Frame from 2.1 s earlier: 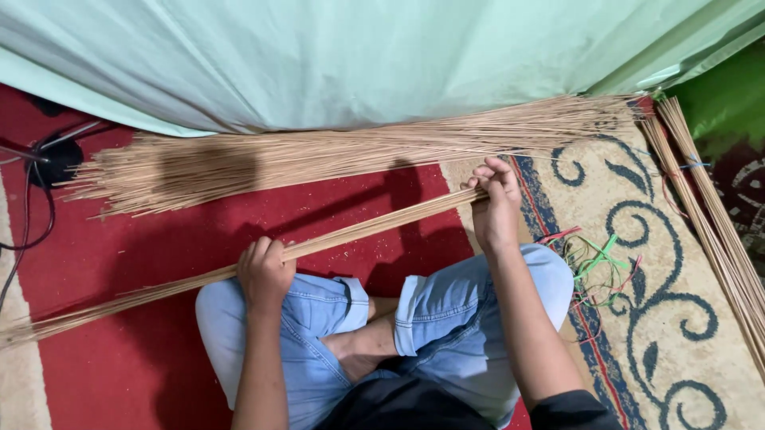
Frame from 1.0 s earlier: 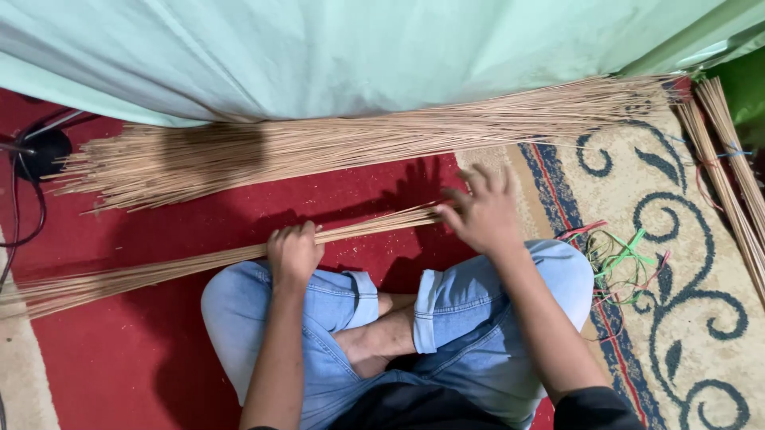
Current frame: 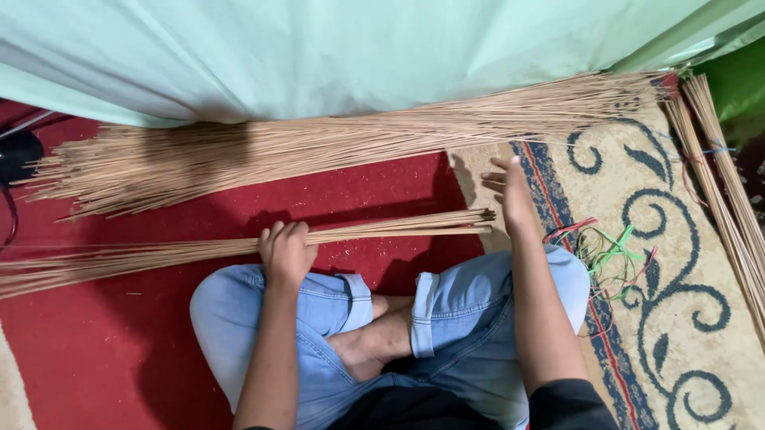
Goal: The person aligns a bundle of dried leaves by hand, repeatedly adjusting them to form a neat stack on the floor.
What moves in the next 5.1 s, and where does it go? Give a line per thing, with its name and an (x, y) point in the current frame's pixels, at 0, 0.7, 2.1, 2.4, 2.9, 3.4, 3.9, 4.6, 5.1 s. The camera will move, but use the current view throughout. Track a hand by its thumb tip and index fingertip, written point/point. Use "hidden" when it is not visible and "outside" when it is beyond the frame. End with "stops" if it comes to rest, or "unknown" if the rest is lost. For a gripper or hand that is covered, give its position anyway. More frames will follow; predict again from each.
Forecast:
small bundle of dried leaf ribs: (239, 247) (238, 250) (270, 205) (274, 206) (273, 208) (278, 213) (279, 217) (270, 211) (277, 205)
left hand: (315, 237)/(303, 239) (319, 228)/(311, 235) (331, 204)/(327, 199) (331, 205)/(327, 199) (328, 209)/(326, 202) (328, 211)/(325, 206) (323, 215)/(321, 211) (324, 210)/(323, 204) (326, 206)/(326, 199)
right hand: (518, 159)/(492, 160) (428, 200)/(441, 198) (418, 194)/(416, 182) (416, 191)/(415, 182) (416, 195)/(415, 184) (417, 197)/(416, 189) (420, 202)/(417, 190) (418, 201)/(416, 192) (417, 196)/(415, 185)

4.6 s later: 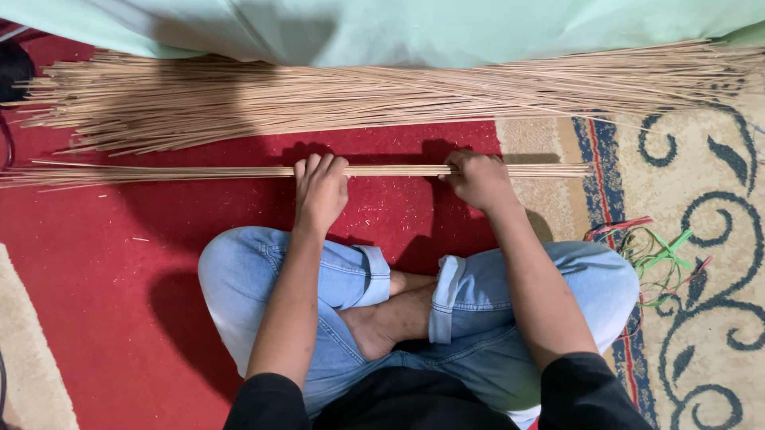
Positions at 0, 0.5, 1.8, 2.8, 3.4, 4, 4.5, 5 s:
small bundle of dried leaf ribs: (285, 172) (292, 165) (240, 193) (107, 348) (101, 399) (117, 382) (122, 365) (127, 366)
left hand: (344, 177)/(344, 170) (346, 172)/(347, 164) (295, 186)/(288, 179) (175, 290)/(163, 310) (175, 323)/(172, 339) (196, 318)/(180, 314) (194, 301)/(187, 301) (194, 300)/(194, 302)
right hand: (450, 179)/(449, 168) (449, 173)/(449, 159) (459, 171)/(463, 160) (308, 129)/(282, 141) (213, 234)/(222, 216) (250, 265)/(241, 245) (249, 239)/(250, 230) (246, 240)/(248, 230)

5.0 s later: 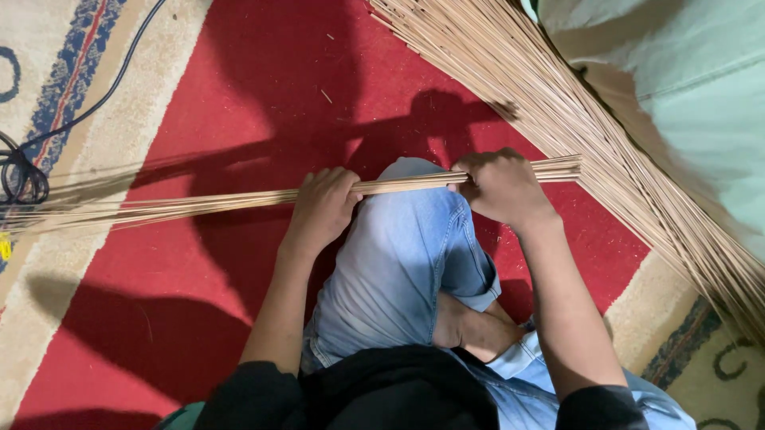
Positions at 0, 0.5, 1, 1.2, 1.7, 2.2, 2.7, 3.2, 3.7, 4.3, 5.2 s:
small bundle of dried leaf ribs: (277, 197) (285, 193) (285, 188) (286, 188) (292, 188) stops
left hand: (361, 191)/(355, 191) (369, 190)/(365, 196) (376, 184)/(369, 193) (375, 183)/(369, 191) (377, 186)/(371, 190) (378, 185)/(371, 189) (372, 188)/(372, 185) (375, 187)/(371, 191) (373, 185)/(369, 192) (377, 185)/(371, 190) (381, 185)/(374, 189)
right hand: (460, 188)/(467, 182) (461, 201)/(474, 187) (468, 201)/(475, 186) (466, 204)/(474, 183) (466, 203)/(481, 195) (473, 200)/(482, 194) (472, 200)/(479, 192) (469, 204)/(484, 195) (469, 200)/(477, 188) (469, 205)/(478, 185) (481, 194)/(477, 183)

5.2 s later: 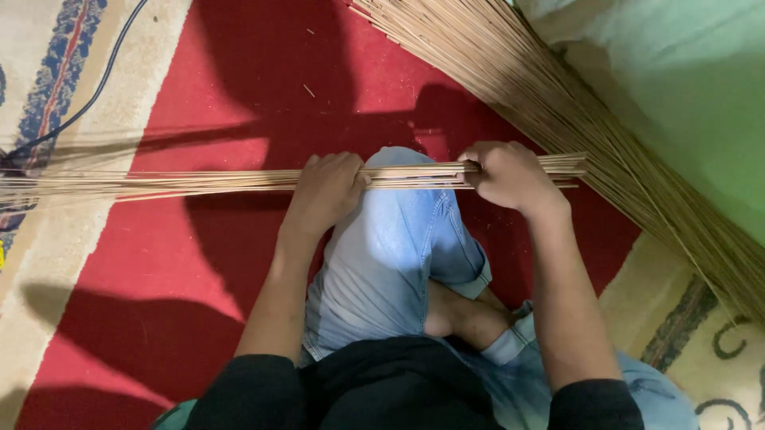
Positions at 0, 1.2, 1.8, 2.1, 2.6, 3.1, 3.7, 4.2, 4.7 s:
small bundle of dried leaf ribs: (280, 180) (471, 132) (477, 136) (486, 139) (490, 142) (495, 145) (493, 145) (485, 143) (464, 135)
left hand: (364, 175)/(358, 179) (534, 197)/(524, 191) (532, 195)/(527, 188) (537, 197)/(540, 188) (545, 204)/(544, 194) (545, 205)/(546, 198) (547, 208)/(546, 199) (545, 208)/(542, 200) (508, 211)/(523, 185)
right hand: (464, 178)/(460, 168) (591, 264)/(589, 258) (586, 253)/(587, 243) (596, 258)/(594, 248) (599, 263)/(596, 254) (606, 271)/(604, 257) (604, 269)/(603, 257) (592, 269)/(595, 258) (561, 264)/(588, 243)

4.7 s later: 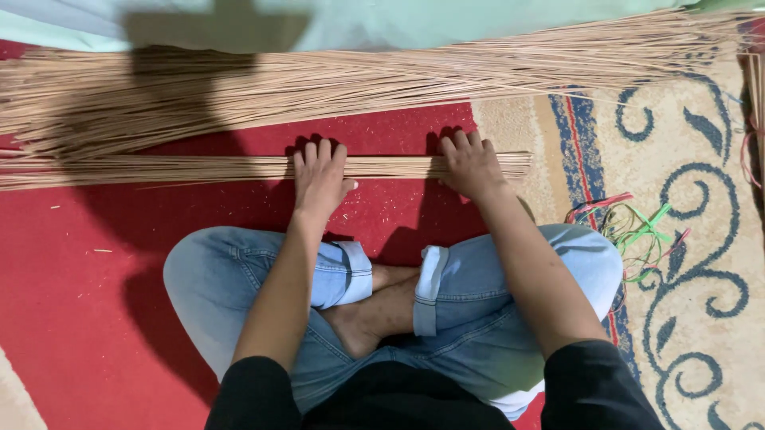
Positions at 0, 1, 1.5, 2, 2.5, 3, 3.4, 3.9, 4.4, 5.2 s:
small bundle of dried leaf ribs: (249, 168) (242, 202) (238, 202) (233, 202) (255, 197) (255, 198) (245, 200) stops
single dried leaf rib: hidden hidden hidden hidden hidden hidden (286, 129) (266, 197) (293, 216) (456, 187)
left hand: (353, 186)/(342, 156) (306, 201)/(299, 195) (302, 198)/(290, 198) (314, 195)/(304, 193) (338, 201)/(332, 190) (318, 148)/(302, 113) (301, 135)/(297, 127) (270, 202)/(256, 202) (282, 217)/(277, 214) (255, 202)/(247, 201)
right hand: (444, 183)/(448, 148) (447, 206)/(452, 171) (578, 123)/(551, 127) (528, 134)/(523, 128) (433, 198)/(442, 184) (443, 182)/(436, 169) (427, 191)/(434, 164) (472, 160)/(473, 152) (464, 207)/(463, 194) (454, 206)/(457, 187)

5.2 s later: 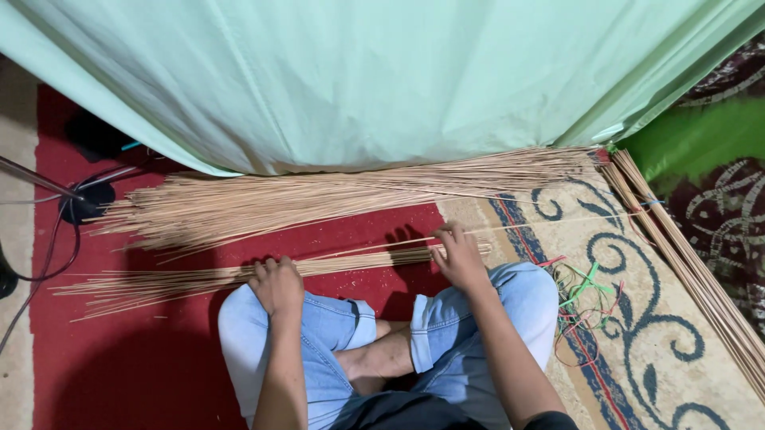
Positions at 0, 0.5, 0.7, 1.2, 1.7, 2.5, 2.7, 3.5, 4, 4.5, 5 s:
single dried leaf rib: (430, 239) (522, 246) (522, 232) (520, 212) (539, 200) (309, 253) (297, 272) (321, 270) (335, 265) (341, 263) (338, 254)
left hand: (291, 263)/(284, 265) (292, 270)/(290, 266) (299, 271)/(301, 269) (307, 270)/(304, 272) (363, 295)/(357, 283) (314, 265)/(291, 260) (318, 272)/(315, 268) (325, 273)/(318, 274) (329, 273)/(321, 276) (324, 271)/(317, 273) (312, 268)/(308, 272)
right hand: (430, 248)/(429, 234) (427, 251)/(426, 250) (418, 256)/(418, 250) (424, 255)/(416, 246) (402, 256)/(393, 261) (410, 249)/(415, 249) (427, 256)/(428, 250) (434, 266)/(435, 261) (434, 259)/(431, 256) (434, 250)/(432, 249) (434, 251)/(432, 245)

